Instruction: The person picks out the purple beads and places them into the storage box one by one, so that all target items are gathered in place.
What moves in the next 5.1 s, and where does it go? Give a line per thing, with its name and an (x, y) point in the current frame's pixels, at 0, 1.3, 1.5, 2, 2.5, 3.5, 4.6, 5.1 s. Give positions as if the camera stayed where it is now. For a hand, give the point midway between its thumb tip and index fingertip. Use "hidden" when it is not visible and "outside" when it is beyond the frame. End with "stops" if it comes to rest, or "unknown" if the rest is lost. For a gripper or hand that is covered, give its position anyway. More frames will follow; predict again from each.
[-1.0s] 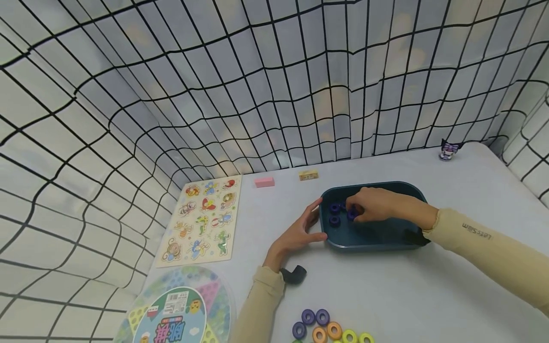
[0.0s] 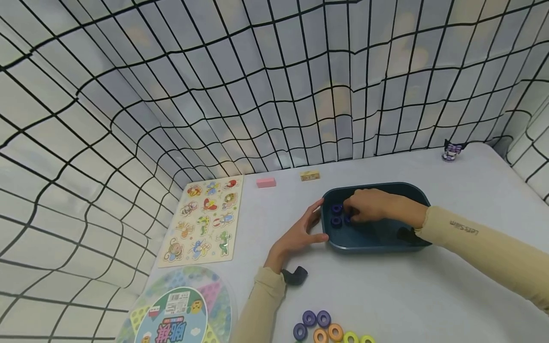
purple ring bead: (323, 318) (323, 318) (323, 318) (323, 318) (323, 307) (342, 293) (367, 220) (364, 211)
right hand: (338, 218) (313, 304) (311, 314) (311, 318) (313, 305) (331, 294) (354, 222) (349, 214)

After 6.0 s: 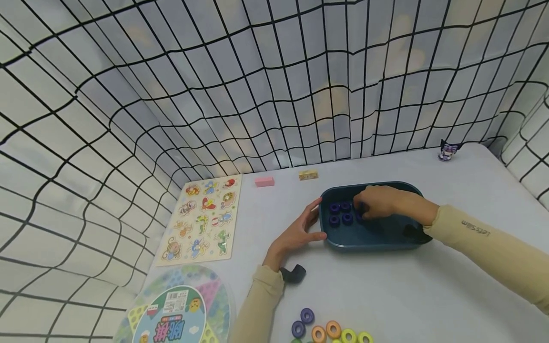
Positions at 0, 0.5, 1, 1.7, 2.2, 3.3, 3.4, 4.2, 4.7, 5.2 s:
purple ring bead: (307, 316) (307, 316) (307, 316) (305, 316) (306, 314) (336, 289) (339, 287) (372, 235) (378, 210) (374, 214)
right hand: (348, 214) (331, 228) (313, 272) (294, 316) (295, 314) (324, 292) (327, 290) (357, 239) (362, 213) (360, 215)

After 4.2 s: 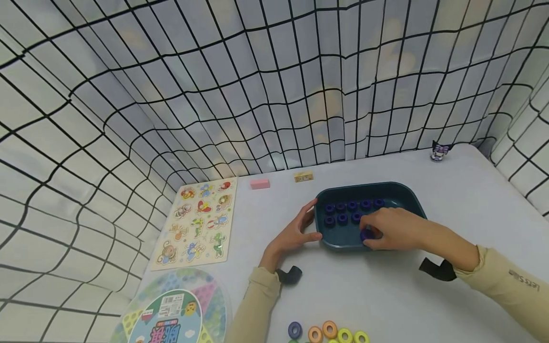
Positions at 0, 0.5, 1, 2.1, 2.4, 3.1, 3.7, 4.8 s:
purple ring bead: (366, 235) (372, 210) (369, 214) stops
purple ring bead: (295, 331) (295, 331) (295, 331) (295, 331) (295, 331) (295, 331) (294, 330) (310, 301)
right hand: (352, 239) (356, 213) (355, 215) (338, 229) (322, 259) (285, 319) (287, 325) (302, 300)

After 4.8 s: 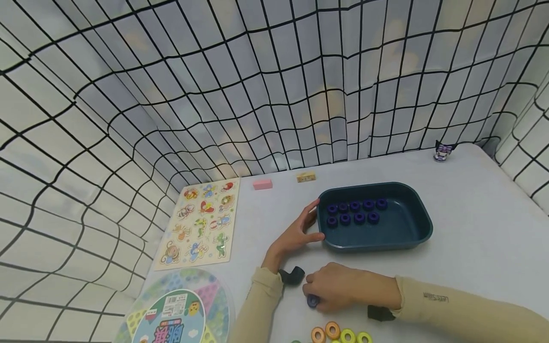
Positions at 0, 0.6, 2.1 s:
purple ring bead: (312, 301) (344, 262) (386, 214)
right hand: (304, 300) (332, 264) (374, 215)

